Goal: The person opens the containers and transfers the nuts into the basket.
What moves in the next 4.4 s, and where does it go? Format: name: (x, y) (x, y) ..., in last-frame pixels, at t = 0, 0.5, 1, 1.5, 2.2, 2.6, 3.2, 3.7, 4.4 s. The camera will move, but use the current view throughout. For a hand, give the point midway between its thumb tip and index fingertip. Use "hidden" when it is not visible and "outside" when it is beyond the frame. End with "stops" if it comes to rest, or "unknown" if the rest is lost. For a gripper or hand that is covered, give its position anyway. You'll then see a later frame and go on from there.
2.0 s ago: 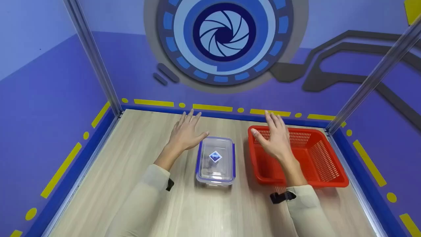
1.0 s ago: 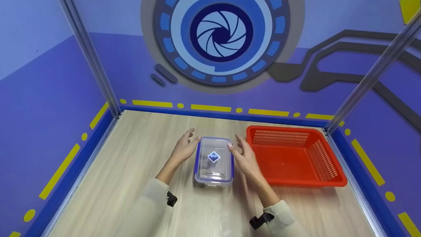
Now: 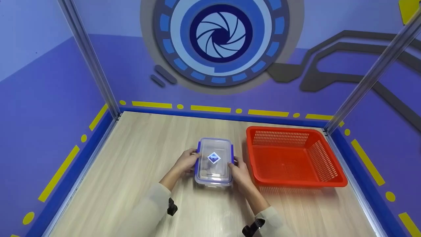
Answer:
clear lid with blue rim: (214, 160) (203, 157) (194, 157) (194, 157) (204, 156) stops
clear plastic container: (214, 164) (203, 161) (194, 161) (194, 161) (204, 160) stops
left hand: (203, 154) (191, 151) (182, 151) (182, 152) (192, 151) stops
right hand: (234, 161) (224, 158) (214, 157) (213, 157) (223, 156) (224, 157) (226, 151) (225, 148) (228, 149)

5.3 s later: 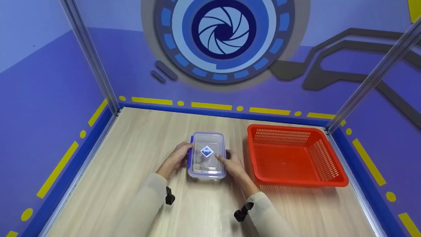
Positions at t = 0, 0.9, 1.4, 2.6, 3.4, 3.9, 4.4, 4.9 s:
clear lid with blue rim: (207, 154) (207, 154) (207, 154) (209, 153) (211, 150) (209, 138) (208, 132) (202, 125)
left hand: (197, 149) (194, 146) (190, 144) (197, 155) (199, 153) (196, 142) (192, 136) (185, 127)
right hand: (222, 155) (223, 155) (223, 155) (229, 158) (229, 157) (228, 146) (227, 140) (223, 133)

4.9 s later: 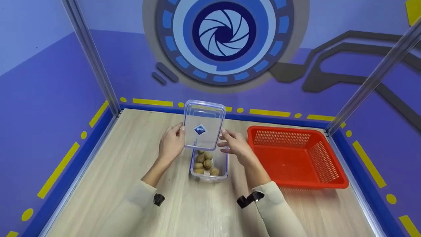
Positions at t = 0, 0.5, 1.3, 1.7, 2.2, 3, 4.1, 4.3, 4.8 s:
clear lid with blue rim: (203, 126) (198, 127) (193, 135) (183, 136) (169, 141) (159, 148) (155, 158) stops
left hand: (186, 128) (178, 125) (175, 132) (167, 135) (156, 139) (146, 148) (142, 158) stops
right hand: (223, 134) (222, 133) (216, 138) (206, 142) (191, 150) (179, 157) (176, 166) (175, 167) (171, 167)

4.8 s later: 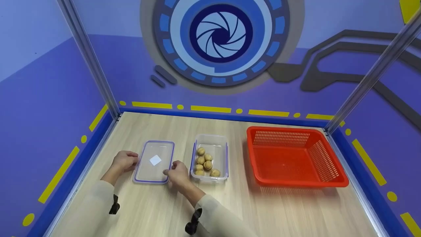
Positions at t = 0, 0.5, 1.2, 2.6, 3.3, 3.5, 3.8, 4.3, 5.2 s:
left hand: (141, 161) (151, 152) (186, 149) (198, 148) stops
right hand: (171, 169) (168, 174) (198, 166) (210, 157) stops

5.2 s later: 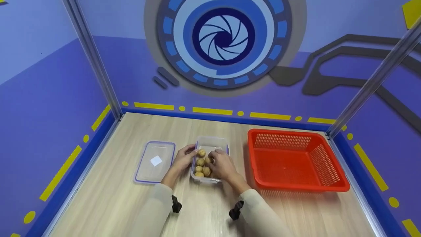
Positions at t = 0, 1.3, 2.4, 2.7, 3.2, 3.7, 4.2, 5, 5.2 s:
walnut: (209, 160) (241, 152) (266, 151) (266, 150) (260, 169) stops
right hand: (211, 163) (242, 155) (268, 152) (269, 153) (267, 151) (236, 152) (211, 162) (209, 168) (208, 169)

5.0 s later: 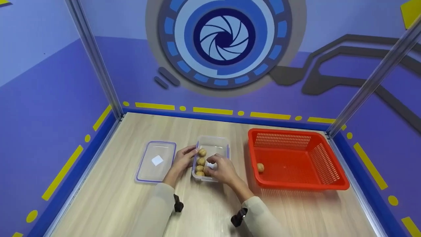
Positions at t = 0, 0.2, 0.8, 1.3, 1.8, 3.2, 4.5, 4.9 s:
walnut: (207, 170) (207, 170) (207, 170) (207, 170) (208, 168) (247, 146) (261, 149) (260, 151)
right hand: (210, 168) (209, 168) (210, 171) (211, 171) (211, 170) (249, 150) (264, 151) (263, 153)

